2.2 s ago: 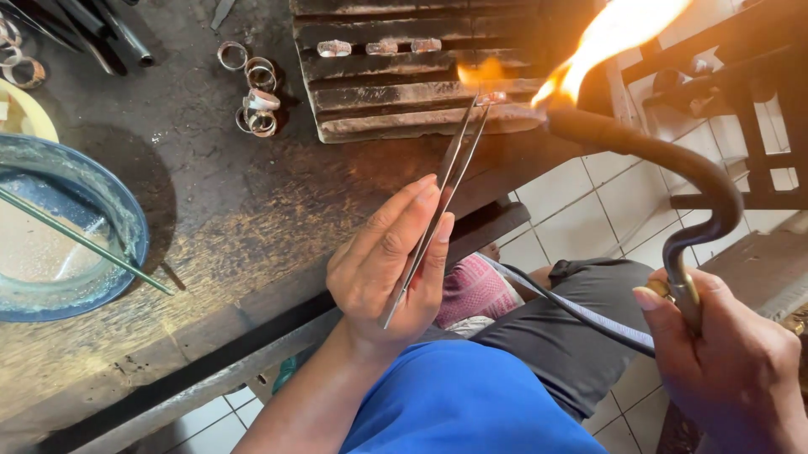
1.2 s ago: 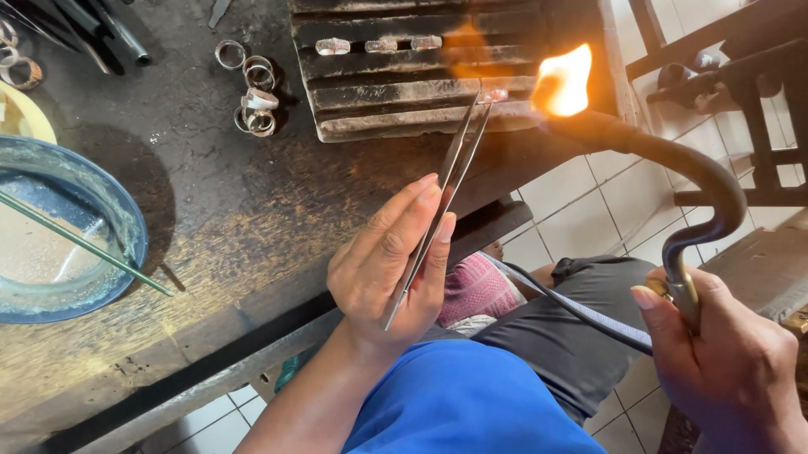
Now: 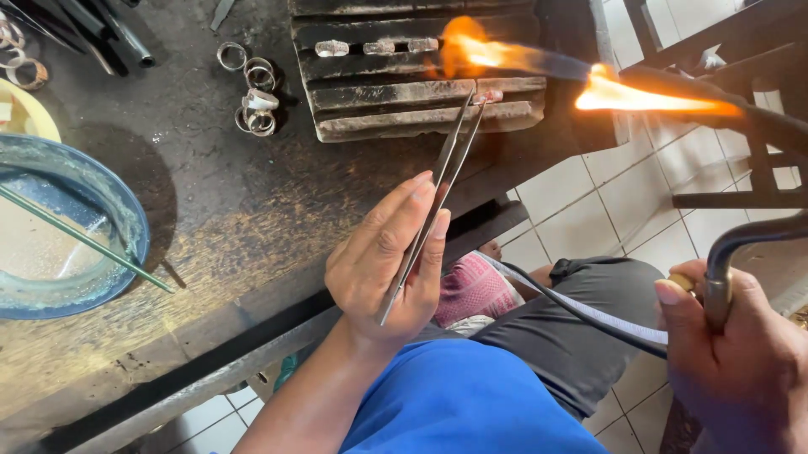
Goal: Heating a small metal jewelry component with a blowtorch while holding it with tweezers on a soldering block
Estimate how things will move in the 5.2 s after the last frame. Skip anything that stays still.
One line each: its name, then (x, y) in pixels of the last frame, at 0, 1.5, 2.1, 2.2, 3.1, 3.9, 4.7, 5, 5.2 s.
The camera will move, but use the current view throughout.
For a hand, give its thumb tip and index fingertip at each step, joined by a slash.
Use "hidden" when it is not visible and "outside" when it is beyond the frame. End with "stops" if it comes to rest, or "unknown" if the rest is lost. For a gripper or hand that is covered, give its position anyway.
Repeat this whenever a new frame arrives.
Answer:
long metal tweezers: (432, 208) (435, 205) (439, 205) (440, 205) (411, 203) (414, 221) (303, 251) (313, 285) (358, 277)
curved-neck gas blowtorch: (795, 189) (731, 198) (731, 198) (730, 199) (753, 158) (749, 153) outside (760, 89) outside
left hand: (444, 218)/(430, 192) (447, 213)/(437, 188) (450, 214)/(438, 190) (450, 214)/(440, 188) (417, 214)/(402, 184) (425, 228)/(413, 197) (348, 224)/(331, 203) (352, 268)/(331, 239) (377, 265)/(362, 253)
right hand: (676, 282)/(685, 272) (646, 292)/(664, 276) (648, 290)/(664, 273) (646, 292)/(663, 275) (629, 275)/(631, 265) (628, 259)/(632, 248) (678, 234)/(680, 227) (644, 223)/(645, 211) (659, 194)/(662, 188)

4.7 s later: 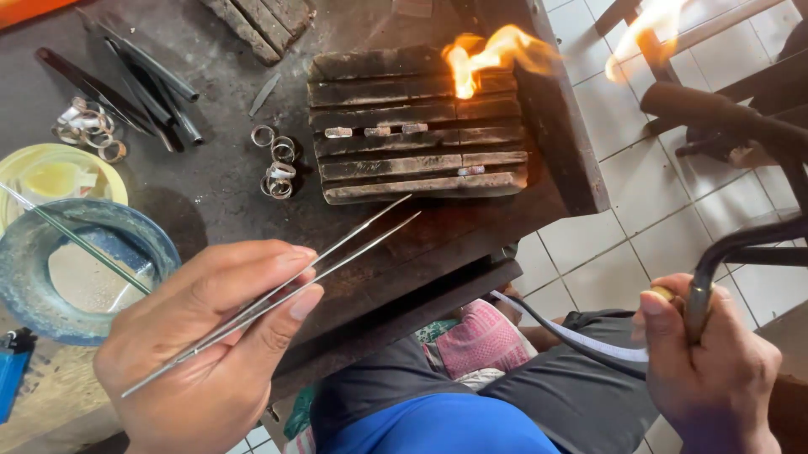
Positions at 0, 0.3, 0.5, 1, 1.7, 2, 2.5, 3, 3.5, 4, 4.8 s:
long metal tweezers: (275, 300) (285, 327) (331, 322) (331, 285) (345, 248) (384, 261) (394, 253) (348, 242) (358, 189) (367, 178) (343, 181)
curved-neck gas blowtorch: (795, 183) (724, 162) (784, 126) (715, 146) (661, 215) (682, 226) (679, 228) (676, 219) (688, 211) (713, 205) (711, 205)
small silver ring: (471, 170) (471, 170) (471, 170) (471, 170) (471, 170) (471, 170) (471, 170) (471, 170) (471, 170) (471, 170) (447, 167)
left hand: (315, 279)/(300, 263) (321, 315)/(303, 290) (350, 312)/(336, 302) (350, 286)/(337, 270) (368, 246)/(361, 224) (392, 268)/(380, 251) (405, 259)/(394, 237) (376, 239)/(372, 214) (394, 193)/(396, 168) (402, 184)/(405, 168) (386, 181)/(382, 172)
right hand: (657, 296)/(662, 288) (625, 283)/(629, 271) (633, 256)/(639, 250) (622, 261)/(624, 253) (617, 317)/(622, 303) (616, 328)/(620, 315) (612, 328)/(615, 318) (614, 325)/(620, 318) (615, 321)/(620, 312) stops

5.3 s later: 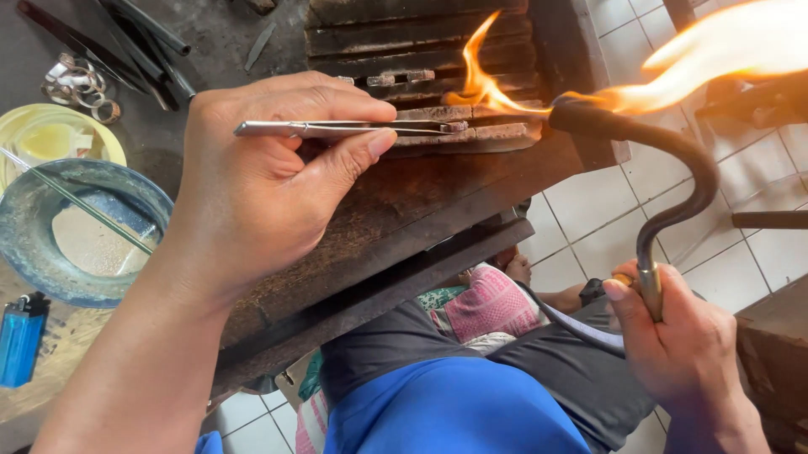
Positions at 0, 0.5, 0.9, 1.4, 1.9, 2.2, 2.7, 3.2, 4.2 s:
long metal tweezers: (343, 129) (334, 94) (338, 107) (270, 189) (361, 223) (373, 226) (370, 227) (372, 230) (378, 238)
curved-neck gas blowtorch: (704, 172) (708, 169) (705, 166) (718, 167) (723, 179) (709, 183) (713, 188) (718, 196) (711, 198)
left hand: (394, 129)/(387, 117) (382, 103)/(383, 97) (382, 111)/(386, 107) (303, 187)/(289, 156) (373, 237)/(356, 209) (389, 236)/(369, 209) (381, 239)/(364, 211) (381, 239)/(366, 214) (388, 244)/(373, 223)
right hand: (620, 286)/(625, 279) (617, 283)/(623, 280) (617, 284)/(623, 276) (617, 285)/(624, 276) (623, 295)/(632, 285) (623, 300)/(634, 290) (618, 302)/(630, 292) (621, 307)/(631, 301) (619, 311)/(628, 301)

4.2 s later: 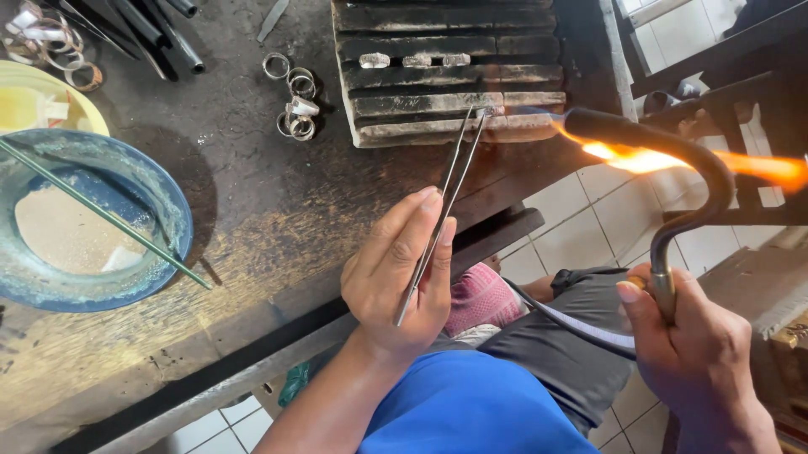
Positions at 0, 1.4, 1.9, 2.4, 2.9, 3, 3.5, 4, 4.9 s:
long metal tweezers: (439, 218) (438, 209) (438, 232) (450, 233) (448, 229) (448, 226) (452, 219) (454, 218) (462, 224)
curved-neck gas blowtorch: (718, 184) (778, 181) (753, 180) (728, 180) (729, 186) (720, 188) (719, 194) (695, 174) (691, 176)
left hand: (448, 224)/(438, 202) (445, 216)/(437, 192) (449, 234)/(436, 211) (461, 231)/(451, 216) (460, 230)/(453, 215) (460, 229)/(455, 214) (462, 223)/(454, 206) (464, 225)/(456, 206) (473, 223)/(466, 211)
right hand: (634, 291)/(640, 282) (641, 268)/(639, 264) (655, 288)/(653, 267) (655, 288)/(666, 279) (646, 291)/(661, 283) (643, 288)/(658, 286) (643, 291)/(659, 276) (630, 277)/(644, 270) (638, 276)/(655, 262)

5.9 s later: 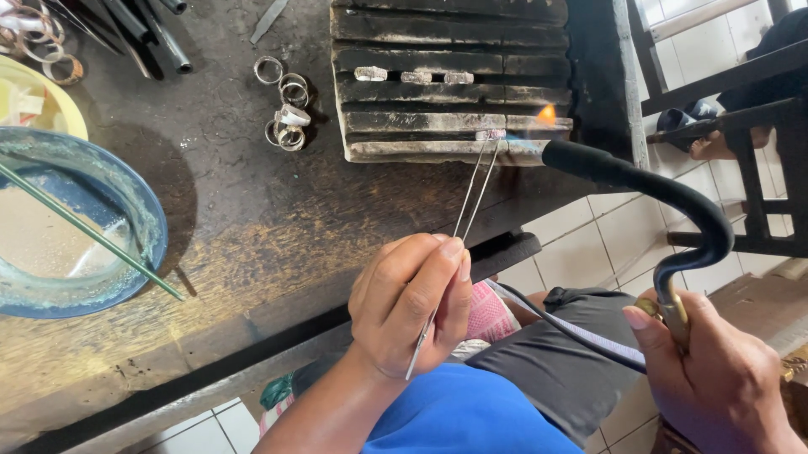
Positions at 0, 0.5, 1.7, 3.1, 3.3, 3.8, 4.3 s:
curved-neck gas blowtorch: (710, 219) (718, 221) (721, 229) (723, 234) (797, 209) (724, 222) (719, 223)
right hand: (638, 317)/(655, 309) (643, 317)/(661, 305) (710, 323)/(735, 288) (711, 321)/(725, 300) (742, 326)/(762, 293) (695, 323)/(706, 302) (691, 320)/(703, 301)

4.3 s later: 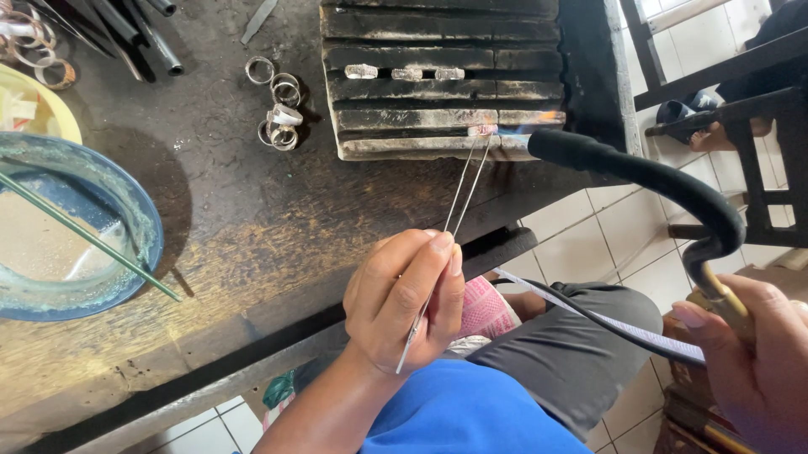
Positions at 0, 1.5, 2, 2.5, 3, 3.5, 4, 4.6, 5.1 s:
long metal tweezers: (441, 253) (442, 253) (444, 252) (444, 252) (439, 254) (434, 255) (426, 251) (417, 245) (420, 244)
curved-neck gas blowtorch: (715, 212) (717, 210) (718, 211) (723, 210) (746, 208) (749, 211) (756, 210) (752, 211) (748, 210)
left hand: (453, 256)/(445, 245) (454, 253)/(446, 242) (455, 254)/(448, 243) (455, 260)/(448, 244) (450, 260)/(442, 244) (446, 261)/(438, 244) (437, 254)/(425, 242) (427, 247)/(416, 234) (429, 247)/(417, 232)
right hand: (687, 310)/(700, 291) (690, 311)/(700, 288) (689, 310)/(698, 285) (687, 310)/(699, 286) (686, 306)/(700, 286) (694, 314)/(706, 291) (695, 315)/(719, 287) (691, 314)/(702, 297) (687, 314)/(698, 297)

